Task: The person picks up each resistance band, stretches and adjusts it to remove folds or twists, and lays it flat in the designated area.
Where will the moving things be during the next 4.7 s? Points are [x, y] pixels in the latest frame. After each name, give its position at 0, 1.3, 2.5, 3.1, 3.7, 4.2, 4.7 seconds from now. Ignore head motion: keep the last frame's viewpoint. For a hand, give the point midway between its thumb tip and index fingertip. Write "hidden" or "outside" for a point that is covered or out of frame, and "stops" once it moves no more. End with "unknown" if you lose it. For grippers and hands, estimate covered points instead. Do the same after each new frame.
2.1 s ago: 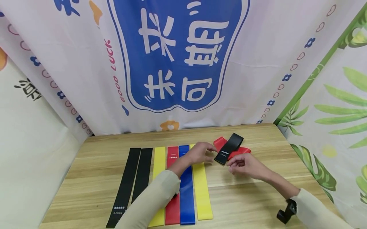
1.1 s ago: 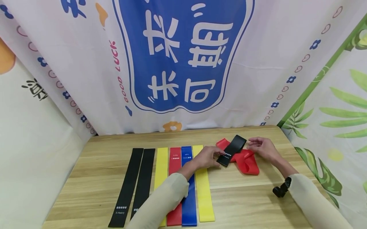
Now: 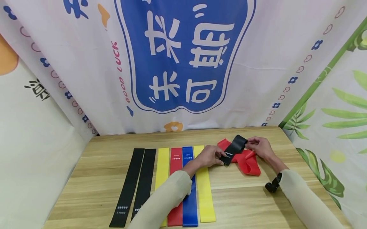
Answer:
black resistance band: [235, 148] [235, 139] [228, 134] [224, 145] [222, 156] [218, 167] [218, 175]
left hand: [220, 160] [206, 137] [193, 117] [194, 121] [199, 124] [204, 131] [207, 140]
right hand: [241, 143] [243, 136] [237, 137] [234, 150] [229, 167] [222, 179] [220, 187]

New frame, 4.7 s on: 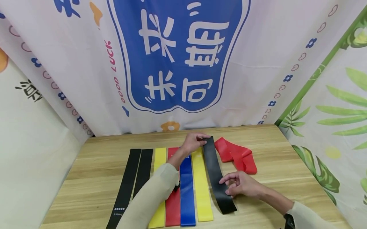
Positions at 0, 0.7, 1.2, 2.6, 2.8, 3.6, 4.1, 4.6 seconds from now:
black resistance band: [216, 174] [217, 179] [216, 180] stops
left hand: [204, 139] [203, 144] [203, 146] [215, 154] [217, 155] [223, 156] stops
right hand: [218, 186] [217, 190] [215, 193] [230, 168] [234, 163] [245, 150] stops

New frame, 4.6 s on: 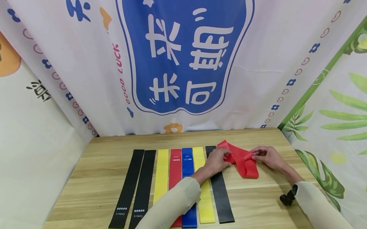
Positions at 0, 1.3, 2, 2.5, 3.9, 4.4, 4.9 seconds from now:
red resistance band: [241, 158] [239, 152] [235, 153] [236, 152] [238, 160] [237, 169] [235, 173]
left hand: [226, 158] [213, 145] [203, 140] [200, 139] [206, 134] [211, 135] [215, 139]
right hand: [246, 155] [255, 153] [256, 155] [258, 156] [253, 175] [249, 187] [243, 198]

